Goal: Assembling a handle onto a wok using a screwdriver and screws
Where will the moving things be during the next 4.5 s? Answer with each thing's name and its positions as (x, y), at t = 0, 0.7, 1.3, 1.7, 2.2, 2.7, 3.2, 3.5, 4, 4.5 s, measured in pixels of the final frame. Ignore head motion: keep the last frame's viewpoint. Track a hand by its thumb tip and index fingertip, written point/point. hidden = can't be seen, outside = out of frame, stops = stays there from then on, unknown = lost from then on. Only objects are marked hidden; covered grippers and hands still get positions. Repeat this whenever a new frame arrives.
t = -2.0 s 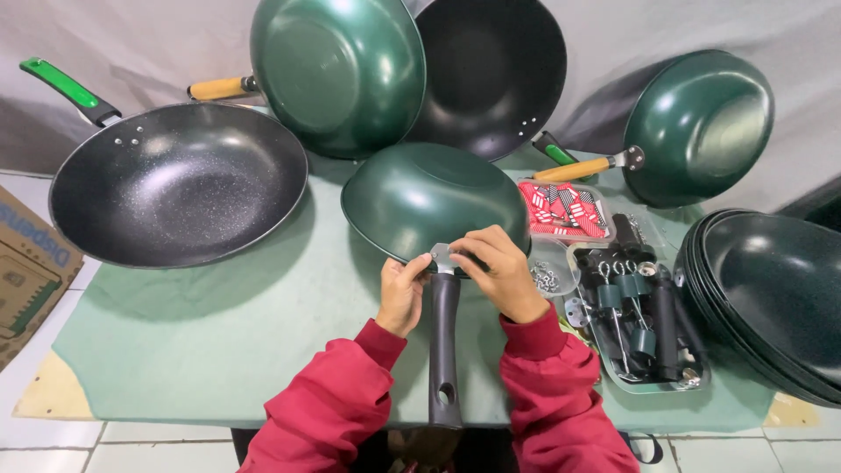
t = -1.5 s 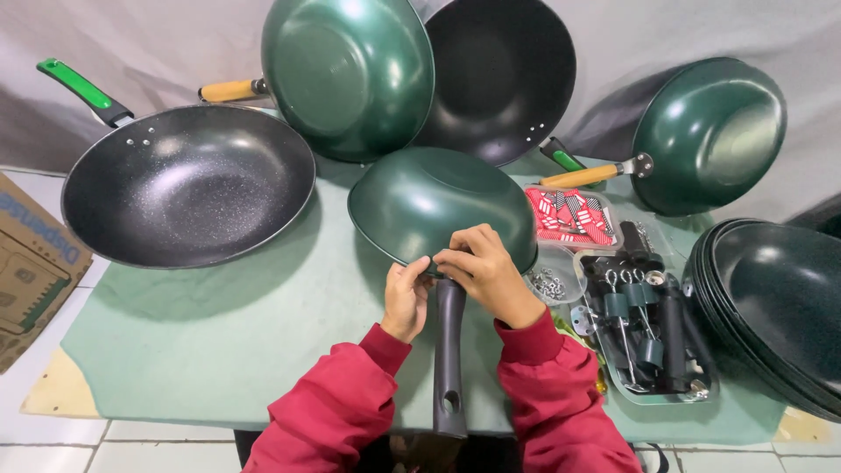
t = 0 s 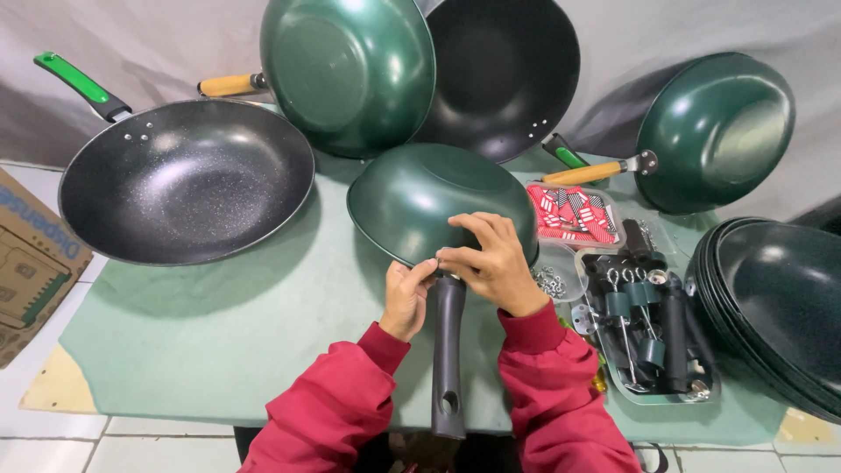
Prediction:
right hand: (439, 260)/(440, 254) (440, 263)/(444, 251) (456, 255)/(443, 251) (476, 258)/(446, 253) (475, 258)/(446, 257) (477, 256)/(446, 252) (473, 257)/(444, 257) (472, 256)/(442, 257) (449, 257)/(438, 257) (442, 257)/(439, 254)

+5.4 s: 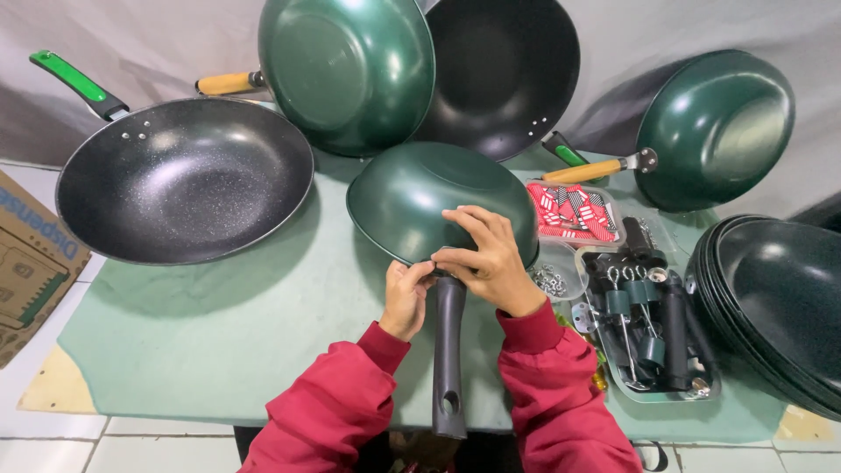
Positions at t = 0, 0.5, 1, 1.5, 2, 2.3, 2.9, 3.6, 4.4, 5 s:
green wok with dark green handle: (442, 204) (442, 204) (443, 204) (442, 203) (442, 204) (442, 205) (439, 205) (435, 224) (461, 243) (461, 222)
left hand: (430, 266)/(427, 256) (431, 266)/(429, 256) (431, 265)/(428, 256) (432, 266)/(429, 257) (431, 265)/(429, 256) (431, 266)/(430, 257) (429, 262)/(425, 255) (416, 281)/(407, 275) (377, 283)/(375, 247) (338, 255)/(342, 238)
right hand: (435, 259)/(436, 256) (436, 260)/(438, 254) (437, 260)/(438, 255) (437, 259)/(439, 252) (436, 260)/(438, 253) (438, 258)/(440, 254) (434, 258)/(436, 255) (482, 306)/(481, 300) (504, 308)/(492, 313) (505, 307)/(524, 277)

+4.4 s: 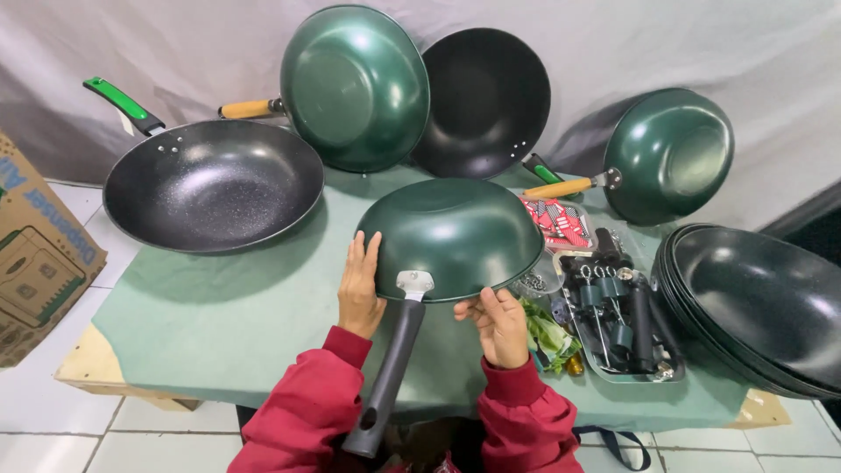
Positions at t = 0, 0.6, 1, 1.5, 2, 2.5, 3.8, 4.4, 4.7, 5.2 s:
green wok with dark green handle: (449, 239) (450, 221) (432, 244) (428, 248) stops
yellow-handled screwdriver: (574, 364) (574, 364) (574, 364) (574, 364) (574, 364) (574, 364) hidden (590, 378) (656, 422) (509, 288)
crumpled green wrapper: (548, 336) (548, 336) (548, 336) (548, 336) (548, 336) (548, 336) (545, 333) (548, 331) (548, 326) (540, 287)
left hand: (376, 271)/(376, 235) (344, 243)/(348, 230) (355, 270)/(357, 249) (355, 267)/(356, 257) (353, 258)/(351, 253) (352, 249)/(351, 258) (555, 336)/(562, 327) (554, 339)/(561, 330) (566, 338)/(569, 336) (397, 239)/(403, 233)
right hand: (486, 291)/(477, 296) (489, 298)/(506, 272) (503, 305)/(517, 280) (509, 302)/(506, 282) (504, 319)/(497, 307) (507, 315)/(498, 304) (569, 381)/(565, 357) (602, 413)/(610, 396) (708, 471)/(695, 454) (550, 321)/(548, 303)

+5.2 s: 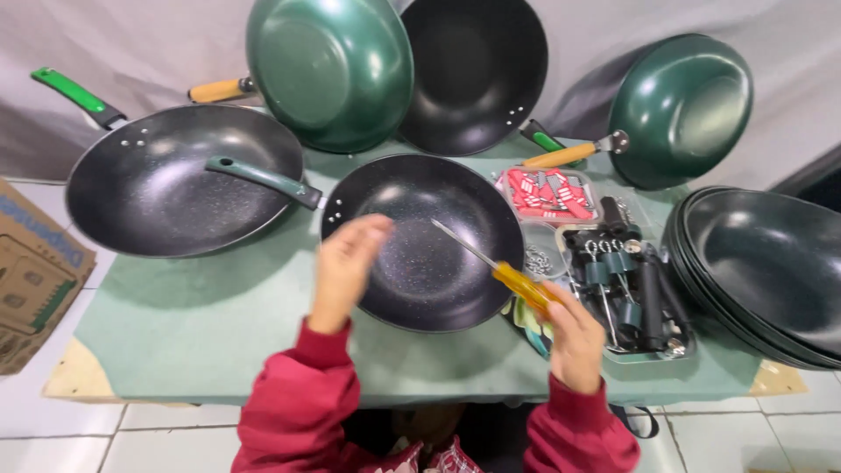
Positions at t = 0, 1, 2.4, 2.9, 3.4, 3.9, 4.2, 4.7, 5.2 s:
green wok with dark green handle: (422, 243) (424, 236) (440, 202) (445, 201) (449, 198) (446, 187) (436, 183) stops
yellow-handled screwdriver: (506, 273) (429, 215) (410, 206) (414, 206) (415, 203) (413, 188) (404, 189) stops
left hand: (379, 232)/(387, 223) (335, 233)/(331, 214) (346, 227)/(332, 183) (348, 229)/(334, 188) (351, 224)/(333, 179) (350, 212)/(333, 167) (341, 213)/(322, 171) (341, 216)/(323, 176) (338, 215)/(322, 178)
right hand: (552, 306)/(550, 285) (470, 228)/(466, 212) (460, 213)/(451, 200) (463, 213)/(454, 199) (466, 211)/(459, 197) (466, 193)/(460, 179) (457, 198)/(449, 181) (451, 196)/(447, 170) (452, 189)/(446, 174)

